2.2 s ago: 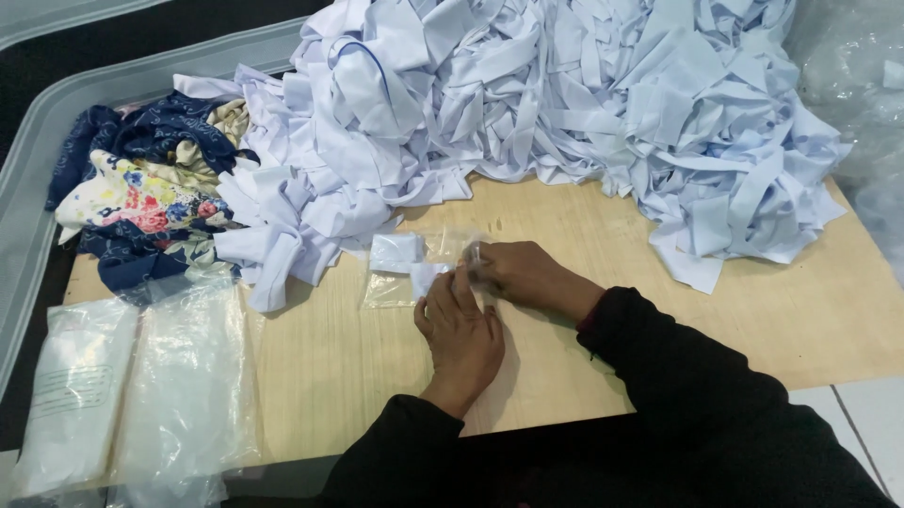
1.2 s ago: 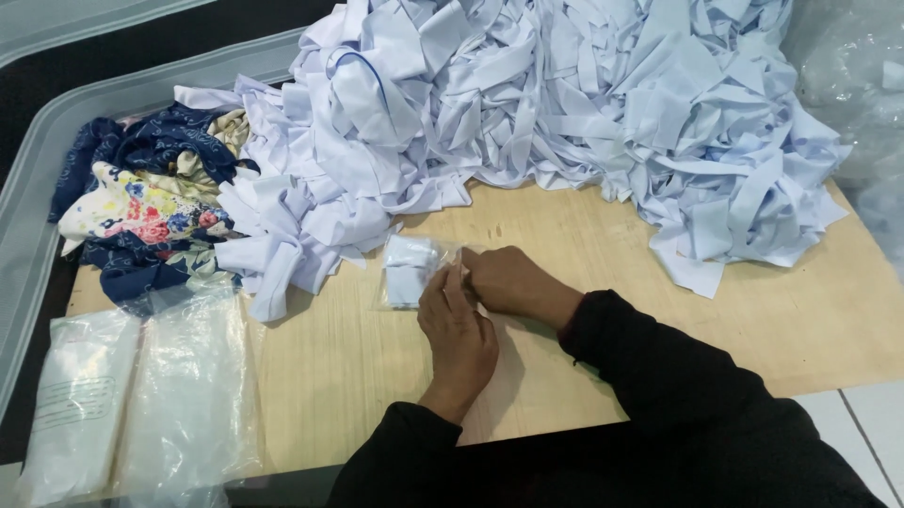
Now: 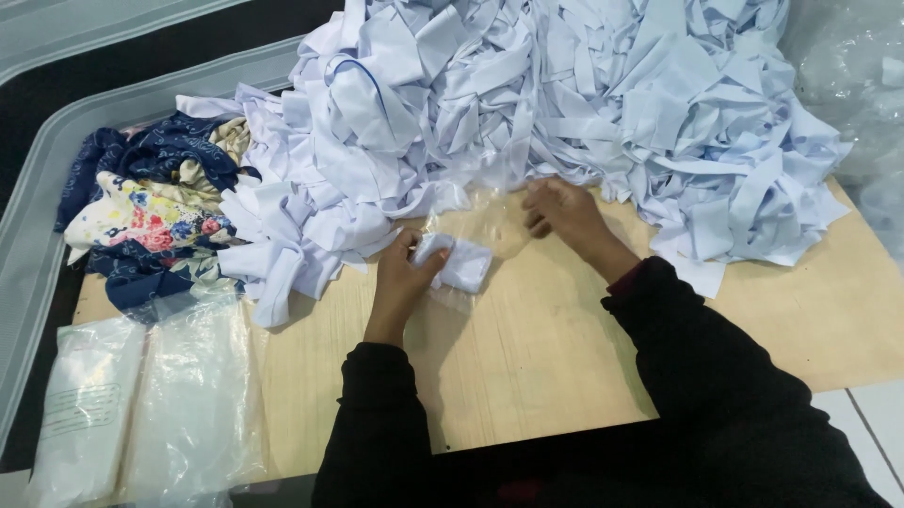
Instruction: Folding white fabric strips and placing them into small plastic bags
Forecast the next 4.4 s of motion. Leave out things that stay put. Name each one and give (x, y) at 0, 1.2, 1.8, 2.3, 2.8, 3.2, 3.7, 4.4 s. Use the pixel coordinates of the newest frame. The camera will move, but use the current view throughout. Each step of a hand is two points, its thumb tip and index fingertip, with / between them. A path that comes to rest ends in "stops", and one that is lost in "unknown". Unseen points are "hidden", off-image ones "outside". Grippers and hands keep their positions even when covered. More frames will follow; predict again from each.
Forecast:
small clear plastic bag with folded white fabric: (466, 247) (468, 257) (447, 262) (469, 252) (407, 268) (315, 303) stops
white fabric piece: hidden hidden hidden hidden hidden hidden (260, 273) (541, 234)
left hand: (446, 257)/(431, 248) (459, 252)/(456, 239) (402, 253)/(380, 241) (472, 262)/(440, 242) (412, 299)/(384, 266) (242, 252)/(240, 248) (274, 282)/(266, 286) (501, 232)/(497, 239)
right hand: (533, 187)/(526, 193) (494, 223)/(497, 204) (485, 196)/(485, 170) (503, 198)/(505, 202) (480, 231)/(475, 225) (345, 232)/(338, 228) (266, 264)/(270, 256) (578, 181)/(571, 175)

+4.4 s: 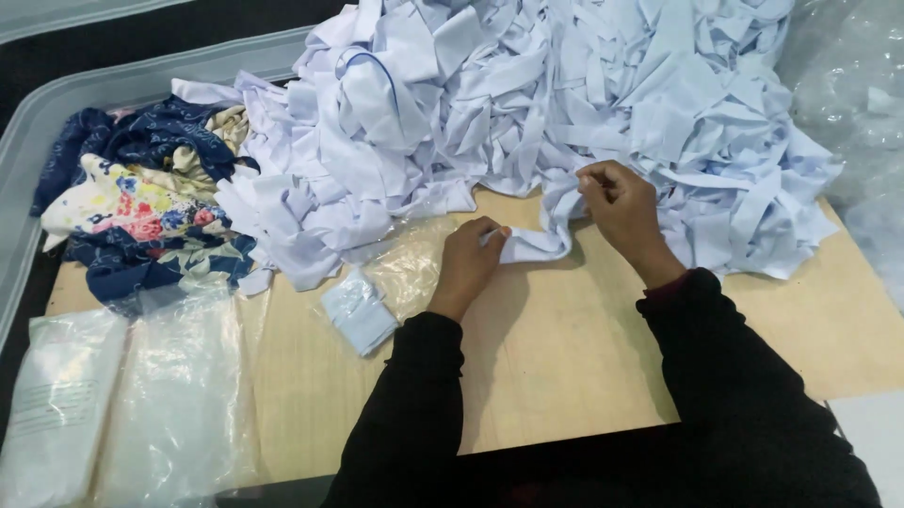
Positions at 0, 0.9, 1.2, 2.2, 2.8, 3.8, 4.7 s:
white fabric piece: (548, 233) (494, 245) (512, 228) (506, 268) (491, 258) (540, 275) (531, 279)
left hand: (507, 229)/(502, 236) (415, 222)/(409, 215) (491, 266)/(458, 233) (482, 245)/(472, 231) (470, 263)/(451, 235) (510, 260)/(476, 249) (477, 242)/(464, 223)
right hand: (588, 180)/(581, 174) (562, 211)/(555, 210) (583, 209)/(590, 200) (574, 220)/(560, 193) (511, 245)/(508, 221) (600, 190)/(598, 147) (576, 189)/(571, 184)

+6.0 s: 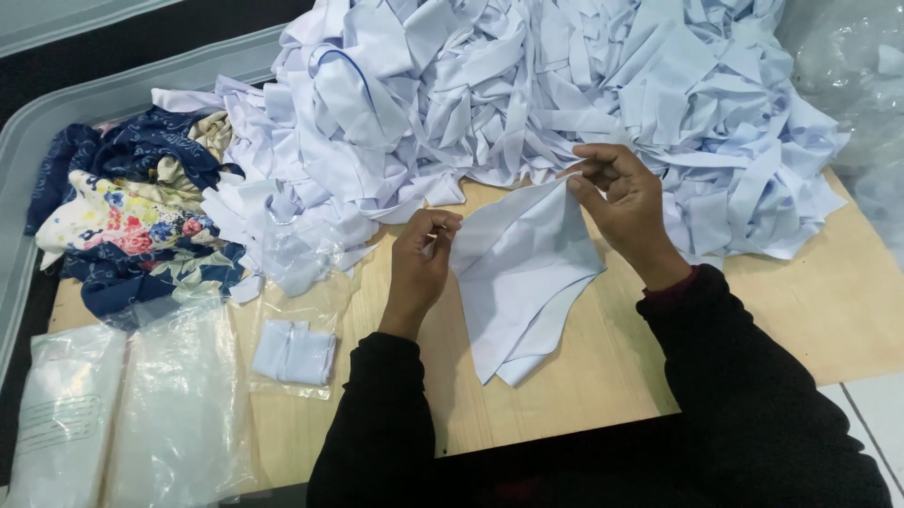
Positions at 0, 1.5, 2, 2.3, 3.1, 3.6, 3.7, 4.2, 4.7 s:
white fabric piece: (523, 275) (478, 244) (489, 297) (486, 301) (502, 262) (511, 252) stops
left hand: (448, 228)/(458, 229) (374, 216)/(384, 218) (413, 223)/(415, 223) (435, 243)/(415, 242) (417, 227)/(417, 223) (407, 237)/(401, 221) (409, 223)/(404, 207) (414, 221)/(407, 205) (450, 276)/(439, 258)
right hand: (574, 181)/(579, 151) (543, 201)/(534, 198) (549, 200)/(550, 166) (520, 250)/(535, 249) (552, 198)/(538, 185) (641, 189)/(661, 168) (607, 158)/(611, 129) (542, 193)/(542, 187) (602, 226)/(608, 218)

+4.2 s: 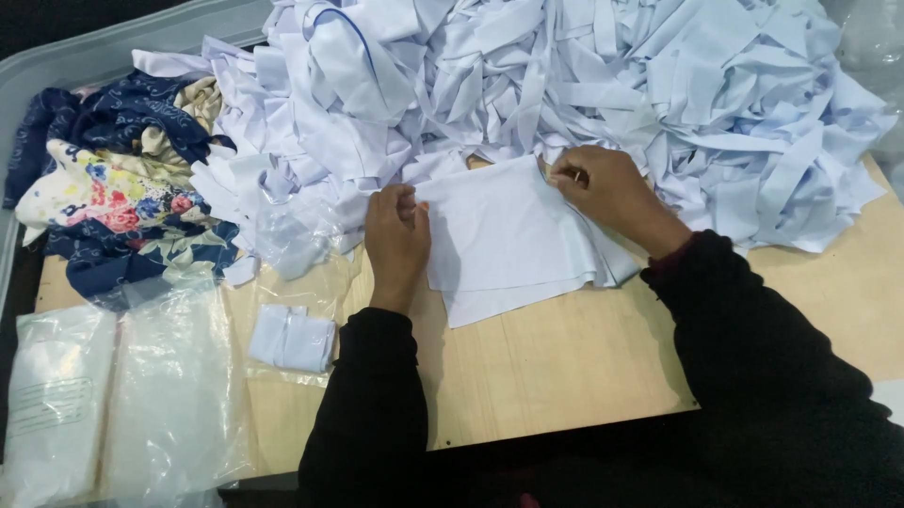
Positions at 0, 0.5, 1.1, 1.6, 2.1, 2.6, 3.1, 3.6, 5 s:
white fabric piece: (508, 240) (515, 239) (516, 239) (528, 239) (527, 232) (524, 223) (526, 222) (526, 232) (514, 246)
left hand: (418, 208)/(411, 191) (455, 266)/(444, 247) (449, 274)/(444, 270) (463, 264)/(456, 262) (422, 213)/(417, 209) (418, 191)/(410, 171) (416, 191)/(407, 167) (424, 198)/(421, 193) (449, 209)/(433, 204)
right hand: (556, 180)/(555, 173) (618, 217)/(624, 207) (612, 239)/(615, 235) (647, 208)/(626, 214) (491, 308)/(487, 309) (472, 286)/(476, 274) (470, 283)/(471, 279) (468, 313)/(478, 305) (534, 205)/(535, 208)

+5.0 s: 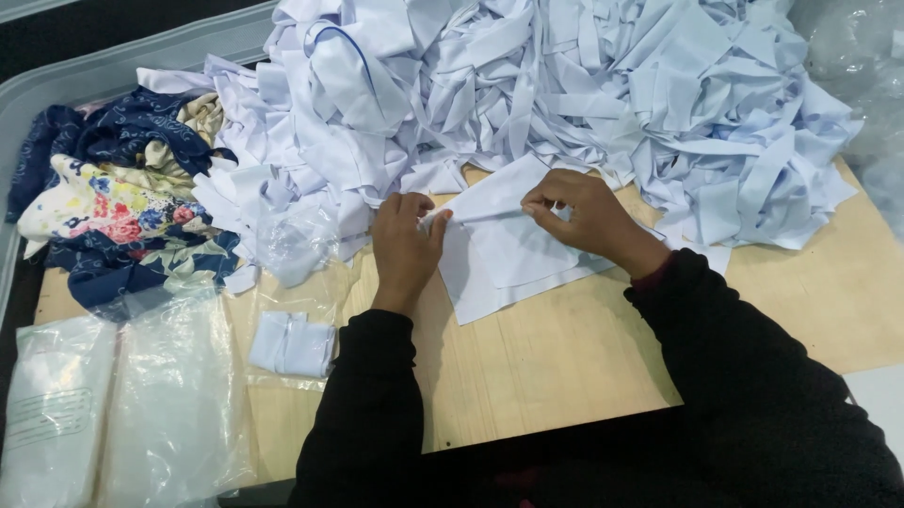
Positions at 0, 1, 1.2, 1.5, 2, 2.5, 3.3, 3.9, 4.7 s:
white fabric piece: (508, 247) (502, 249) (512, 241) (517, 240) (517, 242) (519, 246) (519, 231) (504, 254) (509, 268)
left hand: (445, 212)/(429, 207) (413, 207)/(408, 181) (457, 244)/(450, 237) (460, 290)/(456, 281) (450, 284)/(449, 279) (461, 290)/(457, 283) (468, 272)/(465, 251) (441, 229)/(441, 220) (435, 273)/(438, 260)
right hand: (527, 207)/(528, 210) (536, 211)/(532, 208) (601, 205)/(604, 200) (613, 225)/(614, 222) (617, 228)/(616, 223) (600, 212)/(604, 204) (492, 297)/(483, 293) (515, 200)/(496, 203) (527, 234)/(529, 231)

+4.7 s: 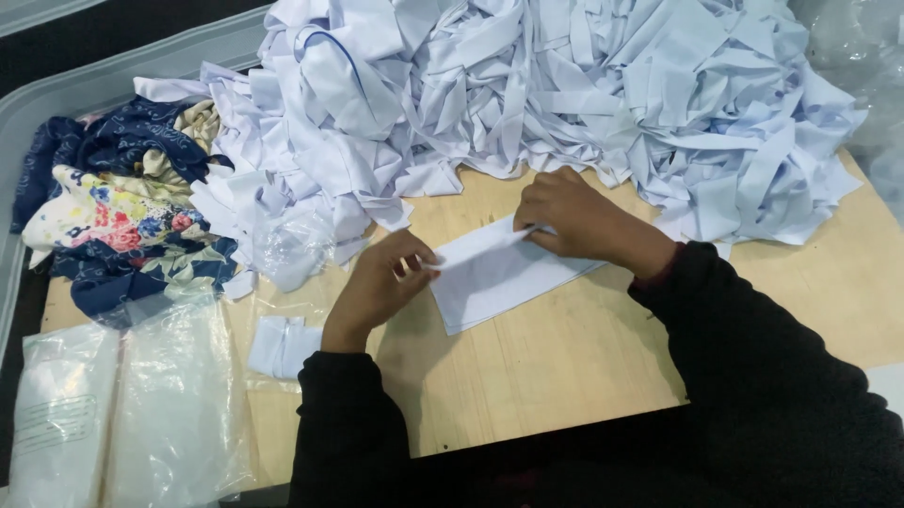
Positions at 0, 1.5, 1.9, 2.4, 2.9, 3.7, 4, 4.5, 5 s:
white fabric piece: (506, 271) (497, 273) (508, 268) (521, 262) (513, 258) (510, 254) (509, 258) (491, 266) (458, 276)
left hand: (431, 278)/(434, 265) (435, 288)/(439, 282) (453, 274)/(455, 269) (488, 284)/(503, 275) (487, 289)/(501, 275) (537, 308)/(529, 267) (569, 313)/(538, 268) (573, 331)/(547, 280) (561, 326)/(535, 284)
right hand: (524, 236)/(525, 233) (557, 256)/(550, 254) (560, 249)/(564, 250) (567, 268)/(559, 232) (570, 272)/(562, 237) (587, 263)/(584, 229) (582, 248)/(585, 230) (516, 247)/(515, 238) (476, 277)/(468, 268)

